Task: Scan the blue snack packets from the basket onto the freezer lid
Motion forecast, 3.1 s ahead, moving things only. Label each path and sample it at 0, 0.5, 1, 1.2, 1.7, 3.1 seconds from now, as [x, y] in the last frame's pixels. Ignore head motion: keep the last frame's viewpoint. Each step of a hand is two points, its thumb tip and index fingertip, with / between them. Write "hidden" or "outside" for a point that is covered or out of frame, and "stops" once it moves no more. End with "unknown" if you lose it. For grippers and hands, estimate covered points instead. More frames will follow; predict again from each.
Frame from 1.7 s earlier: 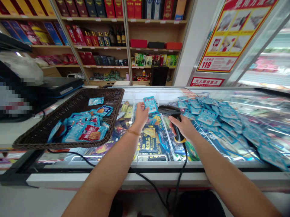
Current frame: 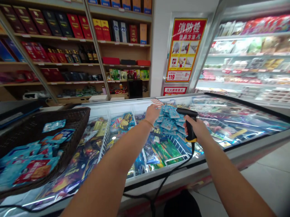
black and yellow barcode scanner: [189, 122] [142, 124] [141, 129] [140, 130] [139, 130] [202, 124]
blue snack packet: hidden hidden [61, 126] [72, 111] [113, 117] [171, 112]
right hand: [183, 116]/[184, 121] [136, 119]/[140, 124] [135, 125]/[140, 126] [133, 126]/[139, 128] [133, 127]/[137, 129] [196, 116]/[197, 121]

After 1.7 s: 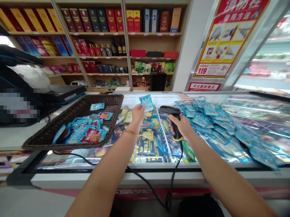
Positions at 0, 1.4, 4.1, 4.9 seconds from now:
black and yellow barcode scanner: [174, 119] [260, 124] [173, 120] [168, 120]
blue snack packet: [146, 103] [208, 106] hidden hidden
left hand: [148, 103]/[147, 105] [209, 105]/[204, 104] unknown
right hand: [168, 115]/[169, 118] [251, 114]/[250, 120] [166, 115]/[170, 119] [164, 119]/[168, 123]

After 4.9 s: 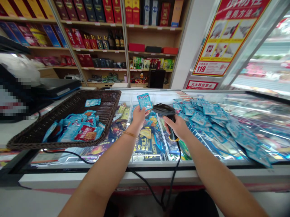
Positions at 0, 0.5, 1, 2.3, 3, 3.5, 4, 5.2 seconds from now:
black and yellow barcode scanner: [168, 118] [183, 116] [281, 134] [166, 115] [167, 117] [166, 118] [169, 116] [163, 118]
blue snack packet: [145, 101] [153, 103] hidden hidden hidden hidden hidden hidden
blue snack packet: hidden hidden hidden [89, 130] [103, 108] [105, 107] hidden [142, 106]
left hand: [148, 105]/[147, 106] [155, 108]/[154, 109] unknown
right hand: [163, 117]/[167, 121] [177, 112]/[181, 118] [272, 123]/[269, 130] [160, 109]/[164, 114] [160, 113]/[165, 116] [159, 113]/[164, 117] [162, 111]/[167, 116] [157, 116]/[161, 119]

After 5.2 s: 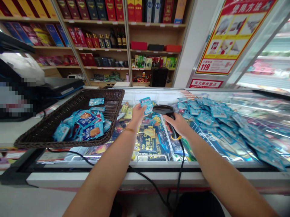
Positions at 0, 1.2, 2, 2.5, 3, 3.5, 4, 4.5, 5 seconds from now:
black and yellow barcode scanner: [168, 118] [253, 119] [242, 119] [194, 112] [180, 120] stops
blue snack packet: [146, 105] [201, 103] [212, 115] hidden hidden hidden hidden hidden hidden
blue snack packet: hidden hidden hidden hidden [91, 119] [98, 108] [108, 97] [153, 95] [156, 105]
left hand: [149, 104]/[146, 104] [197, 103]/[192, 100] [200, 107]/[194, 103] [147, 99]/[145, 96] [84, 131]/[88, 117] [96, 120]/[99, 104] [108, 97]/[106, 99] [156, 97]/[151, 94] [157, 105]/[154, 105]
right hand: [162, 116]/[166, 119] [242, 111]/[246, 118] [233, 111]/[237, 118] [186, 106]/[191, 112] [173, 115]/[177, 120] [175, 115]/[178, 120] [174, 115]/[179, 119] [175, 115]/[179, 118] [173, 118]/[177, 123]

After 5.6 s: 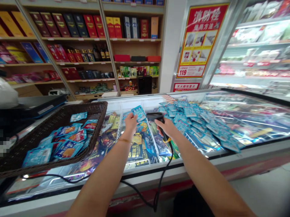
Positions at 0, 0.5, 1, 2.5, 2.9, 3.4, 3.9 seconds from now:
black and yellow barcode scanner: [159, 124] [220, 120] [223, 119] [155, 122] [156, 120] [148, 125] [150, 125]
blue snack packet: [139, 113] [179, 109] hidden hidden hidden hidden hidden
blue snack packet: hidden hidden hidden [93, 103] [132, 111] [126, 116] [128, 117]
left hand: [140, 114]/[138, 114] [180, 109]/[175, 107] [192, 104]/[189, 103] [92, 102]/[90, 103] [134, 112]/[128, 110] [127, 116]/[125, 116] [130, 117]/[128, 117]
right hand: [153, 121]/[158, 124] [213, 113]/[216, 118] [216, 113]/[218, 118] [149, 117]/[153, 122] [150, 116]/[154, 122] [142, 124]/[148, 128] [144, 123]/[148, 126]

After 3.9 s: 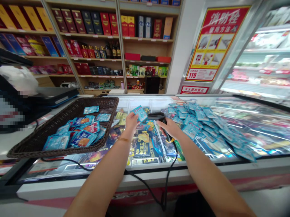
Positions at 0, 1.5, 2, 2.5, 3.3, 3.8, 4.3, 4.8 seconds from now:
black and yellow barcode scanner: [161, 124] [193, 116] [167, 121] [168, 122] [164, 122] [165, 122] [221, 117] [262, 129]
blue snack packet: [103, 118] [103, 118] [106, 107] [109, 93] [143, 111] [145, 111] [178, 113] [211, 114]
left hand: [141, 114]/[139, 114] [142, 100]/[141, 97] unknown
right hand: [156, 121]/[160, 124] [186, 111]/[191, 117] [161, 117]/[165, 120] [162, 118]/[166, 121] [158, 121]/[163, 124] [160, 119]/[163, 123] [214, 110]/[216, 117] [254, 119]/[255, 126]

